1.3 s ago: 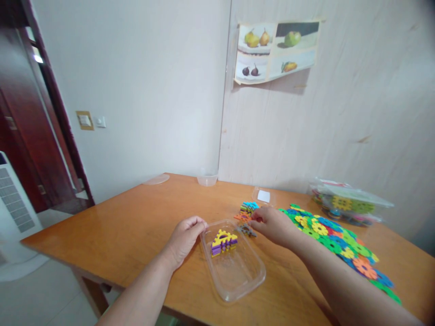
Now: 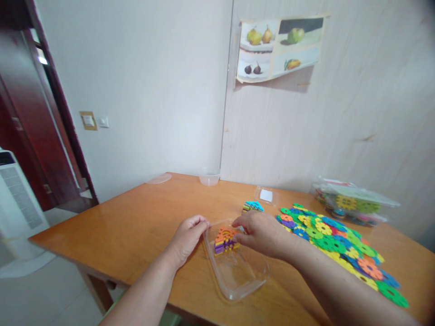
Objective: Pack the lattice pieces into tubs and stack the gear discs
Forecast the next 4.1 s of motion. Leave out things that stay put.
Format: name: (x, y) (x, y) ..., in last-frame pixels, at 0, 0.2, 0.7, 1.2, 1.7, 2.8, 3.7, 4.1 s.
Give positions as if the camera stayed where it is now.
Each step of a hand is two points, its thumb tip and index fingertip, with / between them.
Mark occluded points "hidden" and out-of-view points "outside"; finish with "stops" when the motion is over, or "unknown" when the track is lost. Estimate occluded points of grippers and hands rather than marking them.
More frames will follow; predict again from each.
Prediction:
grey triangular lattice piece: (249, 230) (249, 230) (248, 229) (245, 219) (233, 260) (227, 261) (231, 255) (231, 255)
right hand: (238, 235)/(235, 228) (251, 222)/(247, 221) (255, 233)/(256, 234) (255, 230)/(253, 229) (246, 263)/(243, 256) (241, 261)/(239, 258) (264, 226)/(259, 226) unknown

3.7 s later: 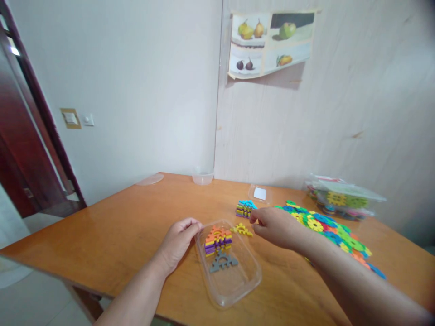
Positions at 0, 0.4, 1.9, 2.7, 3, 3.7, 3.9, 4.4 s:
yellow triangular lattice piece: (242, 230) hidden (220, 264) (219, 263) (222, 259) (222, 259) (222, 259) hidden
blue triangular lattice piece: (247, 205) (247, 205) (247, 205) (247, 205) (247, 205) (240, 206) (222, 239) (221, 258)

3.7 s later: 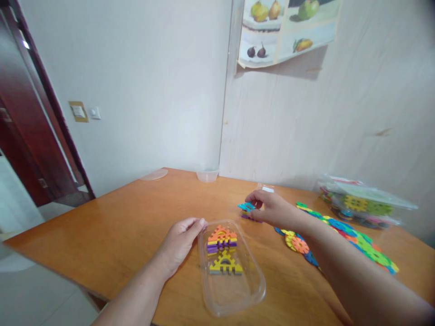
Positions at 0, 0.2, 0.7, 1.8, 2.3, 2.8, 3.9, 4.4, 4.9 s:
blue triangular lattice piece: (247, 206) (227, 245) (226, 270) stops
grey triangular lattice piece: hidden (253, 208) (253, 208) (241, 219) (226, 263) (226, 263) hidden hidden hidden
green triangular lattice piece: hidden hidden hidden hidden (252, 208) (252, 208) (218, 267) stops
right hand: (251, 214)/(247, 207) (239, 250)/(228, 238) (239, 244)/(230, 238) (247, 225)/(243, 216) (236, 251)/(230, 234) (253, 212)/(254, 202) (237, 250)/(233, 229) (226, 242)/(218, 227) (225, 244)/(214, 232)

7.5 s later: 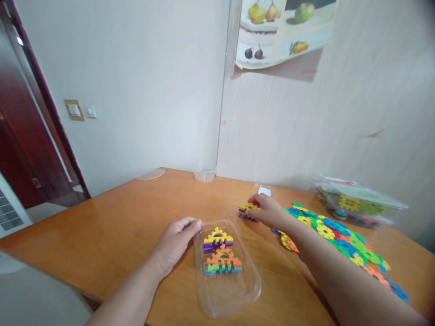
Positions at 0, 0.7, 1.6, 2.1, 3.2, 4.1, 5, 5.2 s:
yellow triangular lattice piece: (248, 207) (221, 292) (223, 293) (223, 293) (223, 293) (223, 293) hidden hidden
purple triangular lattice piece: hidden (246, 213) (246, 213) (246, 213) (247, 211) (226, 281) (228, 290) (228, 290)
right hand: (247, 213)/(249, 206) (235, 289)/(228, 271) (235, 254)/(229, 262) (214, 239)/(205, 232) (248, 215)/(248, 208) (242, 292)/(227, 277) unknown

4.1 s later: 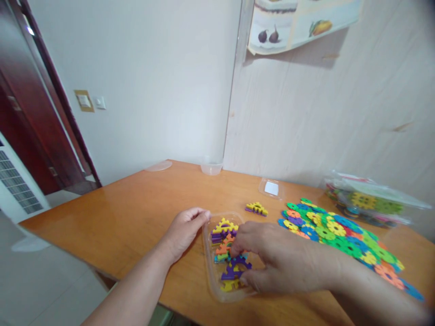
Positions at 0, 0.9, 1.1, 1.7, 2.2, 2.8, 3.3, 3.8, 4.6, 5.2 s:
purple triangular lattice piece: (235, 269) (236, 278) (236, 278) (236, 278) (236, 278) (236, 278) (236, 278) (236, 278) (236, 278) hidden
yellow triangular lattice piece: (256, 207) (254, 206) (254, 206) (253, 208) (252, 207) (233, 260) (238, 278) (238, 278) (238, 278) hidden
green triangular lattice piece: hidden hidden hidden hidden hidden (255, 206) (255, 206) (254, 206) (234, 258) (229, 286)

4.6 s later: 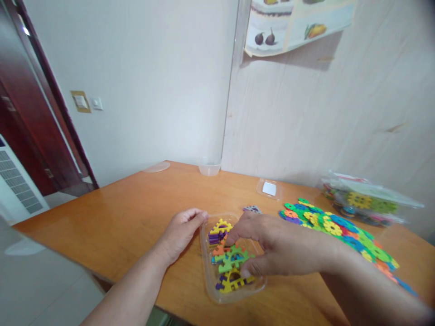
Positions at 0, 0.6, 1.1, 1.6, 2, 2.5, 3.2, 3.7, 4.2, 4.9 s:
green triangular lattice piece: (231, 259) (227, 287) (227, 287) (227, 287) (227, 287) (227, 287) (227, 287) (227, 287) hidden hidden
grey triangular lattice piece: (251, 209) (251, 209) (251, 209) (232, 263) (235, 274) (235, 274) (235, 274) hidden hidden hidden
purple triangular lattice piece: hidden hidden hidden (253, 212) (251, 210) (250, 209) (233, 251) (234, 272) (229, 278) (239, 272)
right hand: (250, 275)/(227, 248) (255, 207)/(254, 201) (254, 212)/(255, 210) (247, 282)/(229, 254) (250, 226)/(247, 228) (255, 211)/(254, 207) (246, 261)/(236, 241) (247, 263)/(237, 264) (243, 270)/(223, 275) (277, 278)/(273, 274)

